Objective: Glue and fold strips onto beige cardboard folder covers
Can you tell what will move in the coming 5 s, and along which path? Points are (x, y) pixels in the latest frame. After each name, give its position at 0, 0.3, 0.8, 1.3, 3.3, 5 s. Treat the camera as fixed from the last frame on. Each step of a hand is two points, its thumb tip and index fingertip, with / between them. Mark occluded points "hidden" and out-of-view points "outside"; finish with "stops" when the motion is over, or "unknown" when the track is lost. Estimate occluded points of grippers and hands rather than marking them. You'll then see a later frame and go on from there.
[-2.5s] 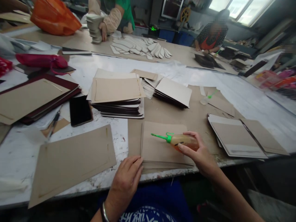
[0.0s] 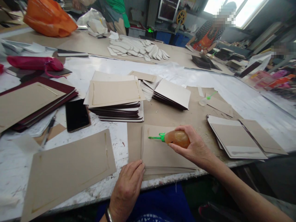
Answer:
amber glue bottle with green nozzle: (177, 139) (178, 147) (183, 163) (199, 167) (225, 147) (200, 127)
right hand: (172, 143)/(176, 132) (174, 152)/(176, 140) (179, 169)/(179, 154) (194, 173)/(194, 158) (219, 151)/(222, 142) (197, 131)/(201, 125)

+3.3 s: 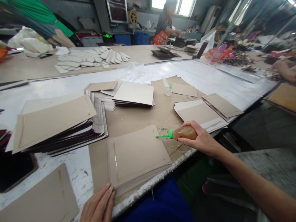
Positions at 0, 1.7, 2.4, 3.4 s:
amber glue bottle with green nozzle: (184, 133) (165, 119) stops
right hand: (180, 139)/(182, 128) (163, 125)/(166, 117) (167, 145)/(159, 138) (166, 148)/(158, 143)

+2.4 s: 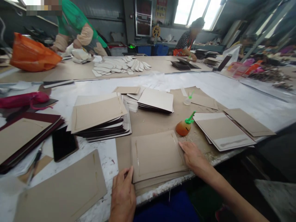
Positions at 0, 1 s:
left hand: (128, 182)/(133, 167) (132, 173)/(133, 170)

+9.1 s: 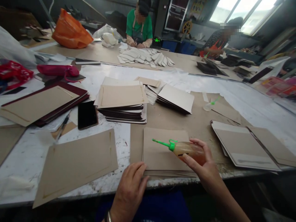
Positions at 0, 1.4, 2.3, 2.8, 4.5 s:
amber glue bottle with green nozzle: (190, 152) (169, 132) (175, 153) (185, 164) (230, 145)
left hand: (144, 176)/(148, 167) (142, 169)/(146, 161) (142, 169)/(145, 163) (142, 169)/(145, 164) (139, 170)/(144, 164)
right hand: (185, 154)/(190, 142) (168, 139)/(173, 128) (173, 160)/(176, 146) (182, 171)/(183, 156) (216, 148)/(221, 141)

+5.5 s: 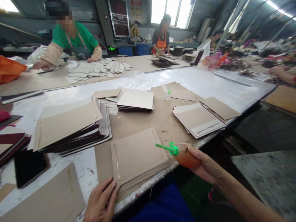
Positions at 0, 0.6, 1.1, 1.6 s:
amber glue bottle with green nozzle: (187, 157) (164, 115) (164, 119) (165, 120)
right hand: (188, 145)/(180, 145) (161, 119)/(165, 114) (167, 128)/(169, 121) (163, 151)/(161, 148)

